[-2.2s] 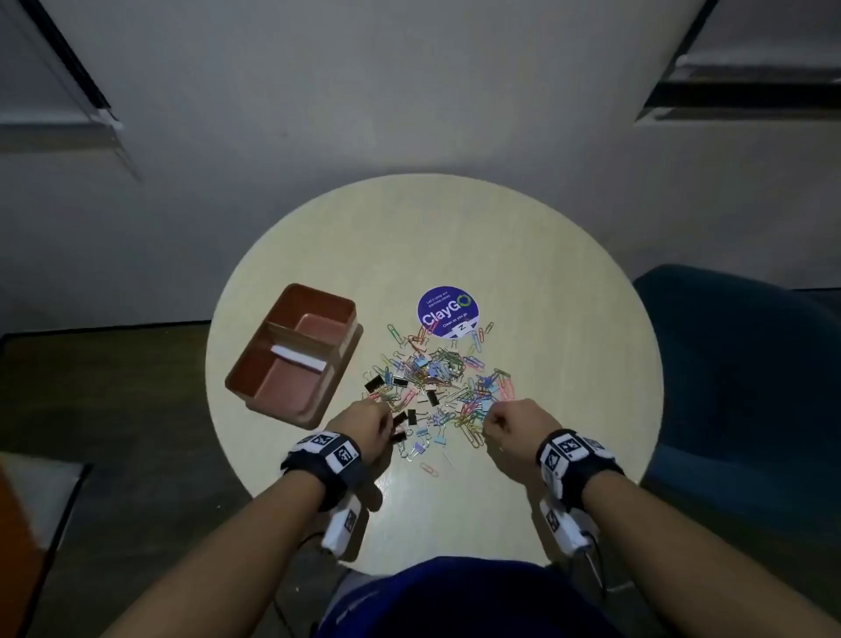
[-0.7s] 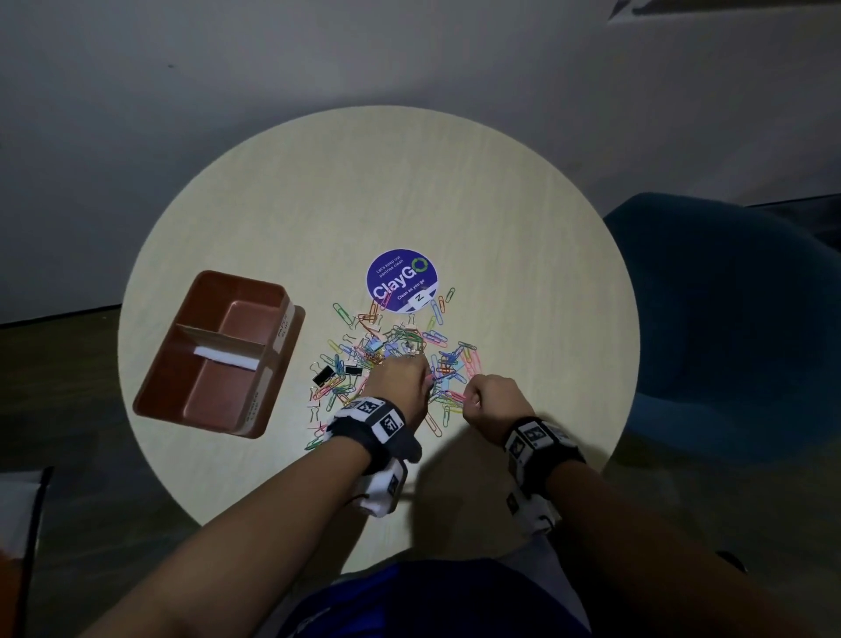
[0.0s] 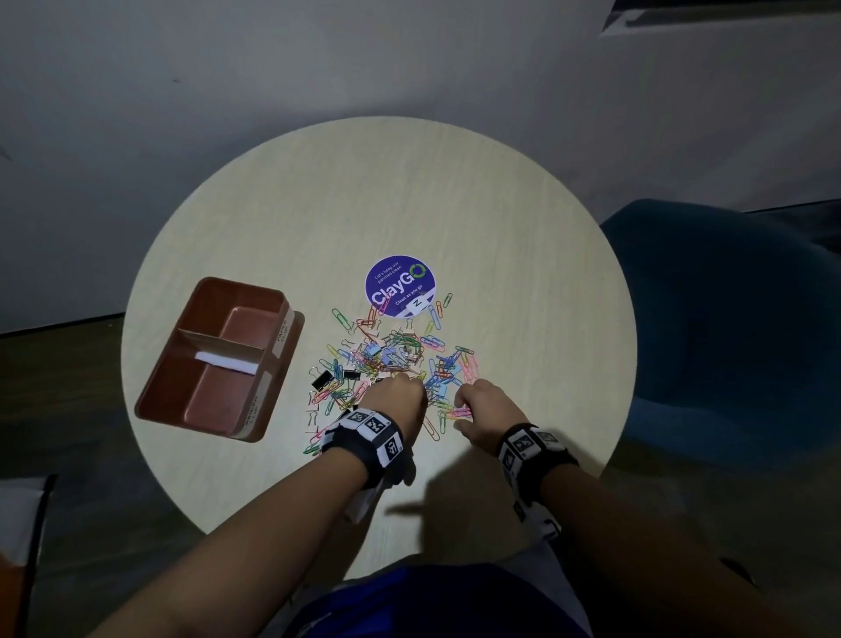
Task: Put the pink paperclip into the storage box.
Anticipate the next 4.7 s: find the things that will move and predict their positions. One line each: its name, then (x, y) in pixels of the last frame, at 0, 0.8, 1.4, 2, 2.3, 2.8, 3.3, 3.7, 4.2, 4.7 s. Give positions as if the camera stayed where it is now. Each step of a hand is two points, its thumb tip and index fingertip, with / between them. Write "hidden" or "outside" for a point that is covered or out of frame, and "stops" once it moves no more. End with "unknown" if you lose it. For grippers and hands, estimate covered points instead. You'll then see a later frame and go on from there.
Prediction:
pink paperclips: (461, 413) (474, 398) (476, 398) (473, 401) (451, 357) (311, 293) (278, 316) (251, 335) stops
left hand: (413, 411)/(412, 397) (409, 420)/(406, 400) (410, 401)/(415, 393) (413, 429)/(412, 420) (380, 353)/(378, 366) (230, 315)/(233, 309) (238, 328)/(241, 331) (357, 373)/(357, 378) (423, 436)/(432, 421) (418, 435)/(421, 433)
right hand: (456, 420)/(459, 404) (471, 402)/(469, 400) (472, 400)/(465, 398) (470, 404)/(462, 402) (448, 365)/(437, 361) (296, 300)/(290, 301) (336, 327)/(326, 331) (462, 366)/(448, 373) (501, 408)/(498, 404) (495, 399)/(505, 397)

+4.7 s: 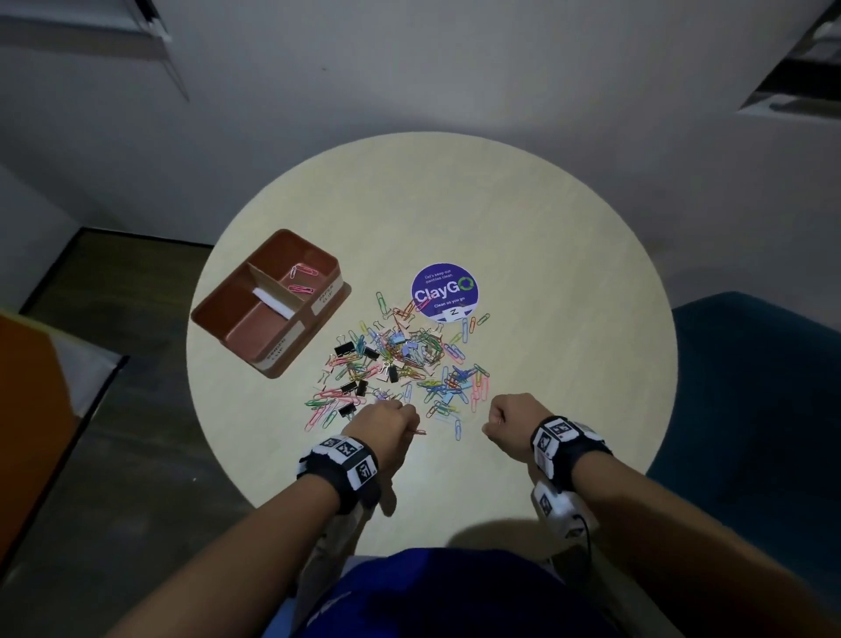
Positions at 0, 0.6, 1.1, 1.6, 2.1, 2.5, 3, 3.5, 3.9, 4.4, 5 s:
small bunch of pink paperclips: (480, 387) (478, 380) (459, 395) (461, 397) (459, 397) (464, 400) (472, 399) (466, 406) (461, 423) (455, 417) (377, 317)
pink paperclip: (418, 431) (368, 410) (327, 392) (325, 412) hidden hidden hidden hidden hidden hidden hidden
left hand: (405, 428)/(410, 428) (338, 371)/(338, 373) (314, 386)/(316, 388) (324, 413)/(325, 414) (325, 413)/(329, 415) (333, 411)/(335, 419) (327, 411)/(329, 417) (327, 420)/(328, 430) (329, 426)/(328, 440) (332, 415)/(329, 431) (276, 298)/(283, 293)
right hand: (491, 426)/(501, 427) (483, 388)/(487, 385) (468, 403)/(472, 404) (461, 406)/(460, 398) (474, 397)/(456, 401) (480, 402)/(462, 402) (471, 406)/(466, 412) (465, 410)/(471, 422) (453, 428)/(467, 422) (461, 425)/(465, 429) (374, 323)/(369, 322)

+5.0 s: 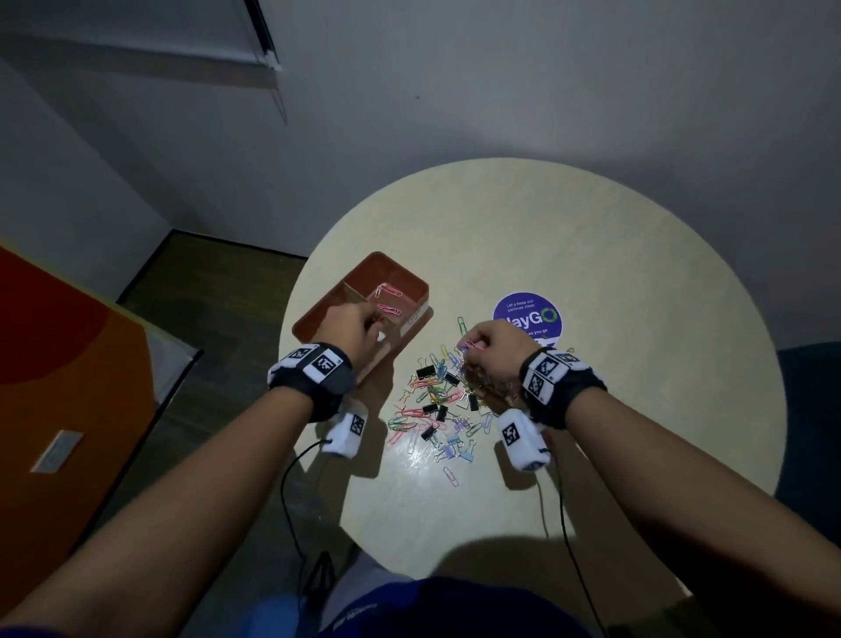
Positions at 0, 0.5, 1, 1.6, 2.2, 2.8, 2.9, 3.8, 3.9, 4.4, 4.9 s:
small bunch of pink paperclips: (470, 346) (405, 287) hidden hidden hidden hidden hidden hidden hidden hidden hidden
few pink paperclips: hidden hidden hidden (546, 438) (561, 422) (556, 422) (556, 423) (555, 425) (558, 427) (570, 432) (561, 437)
few pink paperclips: hidden hidden hidden (412, 414) (405, 420) (404, 417) (406, 418) (400, 434) (399, 437) (407, 440) (397, 430)
left hand: (376, 320)/(380, 315) (370, 277)/(379, 266) (407, 307)/(409, 309) (402, 418)/(401, 410) (394, 427)/(398, 418) (385, 422)/(398, 422) (388, 425)/(401, 424) (399, 419)/(402, 426) (399, 419)/(401, 425) (407, 419)/(410, 423) (394, 405)/(403, 415)
right hand: (467, 351)/(462, 350) (407, 287)/(408, 282) (488, 350)/(477, 352) (548, 455)/(550, 449) (546, 448)/(563, 428) (551, 436)/(560, 439) (555, 436)/(558, 440) (560, 437)/(564, 437) (570, 439)/(565, 433) (577, 441)/(576, 440) (568, 446)/(566, 447)

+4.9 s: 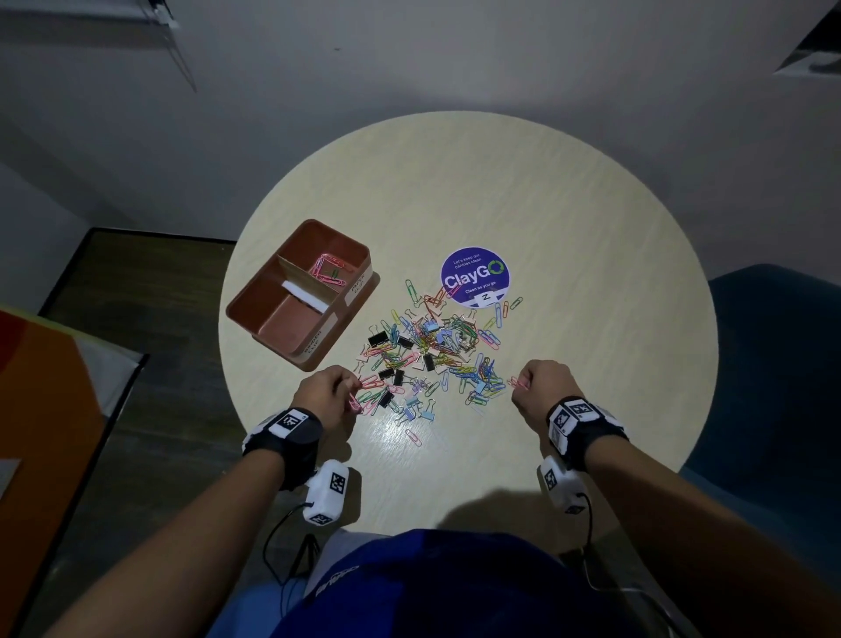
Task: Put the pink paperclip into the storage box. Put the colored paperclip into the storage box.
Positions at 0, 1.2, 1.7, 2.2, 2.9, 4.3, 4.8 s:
few pink paperclips: (516, 384) (481, 394) (486, 398) (491, 403) (482, 407) (335, 269) hidden
few pink paperclips: (353, 401) (363, 391) (367, 391) (372, 392) hidden (318, 251) hidden
left hand: (348, 377)/(359, 385) (355, 380)/(356, 384) (362, 380)/(359, 382) (365, 384)/(362, 386) (362, 391)/(364, 393) (302, 228)/(312, 226) (364, 311)/(371, 317)
right hand: (524, 392)/(523, 393) (481, 398)/(484, 394) (495, 404)/(500, 406) (491, 404)/(493, 412) (492, 410)/(491, 410) (354, 237)/(355, 240) (467, 339)/(467, 350)

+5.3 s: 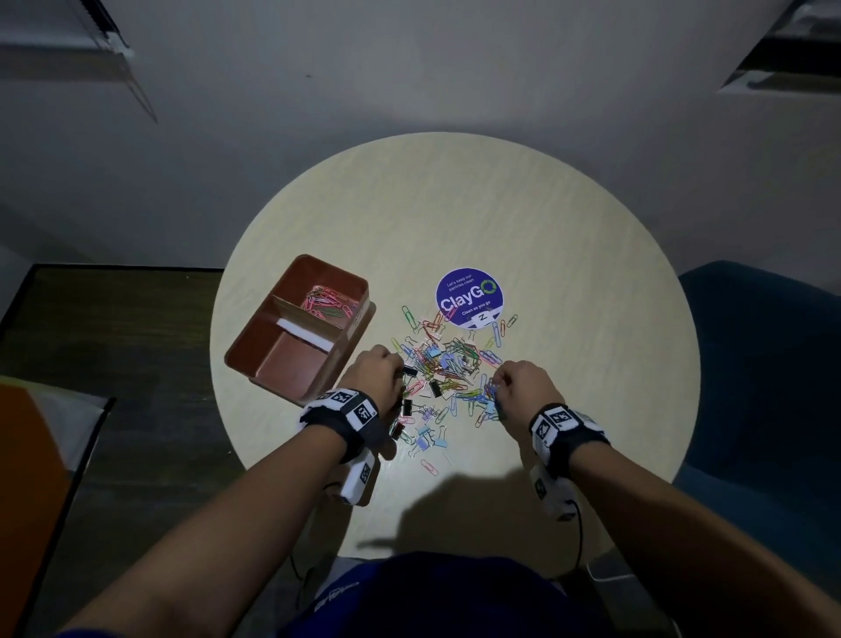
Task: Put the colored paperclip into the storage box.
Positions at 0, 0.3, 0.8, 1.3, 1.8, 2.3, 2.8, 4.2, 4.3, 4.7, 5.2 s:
bunch of mixed colored paperclips: hidden hidden hidden (393, 381) (391, 380) (394, 366) (394, 372) (334, 309) hidden hidden hidden
left hand: (400, 375)/(400, 365) (394, 384)/(402, 371) (389, 390)/(389, 383) (388, 391)/(386, 384) (384, 382)/(387, 378) (391, 364)/(393, 373) (399, 380)/(405, 372) (320, 301)/(328, 302) (333, 304)/(340, 308) (384, 337)/(388, 340) (390, 402)/(400, 392)
right hand: (503, 384)/(498, 385) (484, 398)/(478, 390) (476, 403)/(470, 395) (488, 392)/(474, 395) (485, 402)/(482, 405) (481, 394)/(479, 397) (488, 397)/(469, 384) (391, 316)/(385, 322) (403, 323)/(397, 328) (478, 362)/(463, 369) (509, 416)/(494, 413)

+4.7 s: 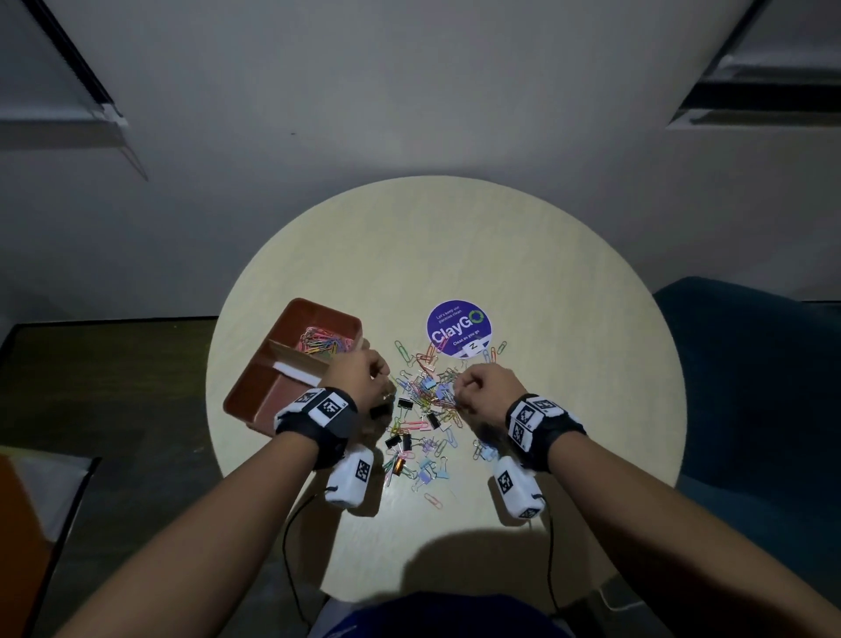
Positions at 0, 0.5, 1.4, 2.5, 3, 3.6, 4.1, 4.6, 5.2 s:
blue paperclips: hidden (489, 430) (489, 430) (491, 423) (490, 416) (497, 411) stops
left hand: (380, 372)/(385, 375) (390, 437)/(400, 426) (414, 461)/(418, 458) (364, 441)/(365, 433) (382, 458)/(379, 453) (376, 460)/(377, 458) (385, 468)/(379, 464) (390, 472)/(383, 461) (383, 479)/(385, 486)
right hand: (473, 390)/(459, 398) (507, 441)/(493, 440) (513, 427)/(507, 429) (487, 426)/(492, 418) (491, 417)/(492, 417) (502, 415)/(492, 410) (505, 426)/(489, 420) (493, 421)/(488, 422) (494, 412)/(490, 412)

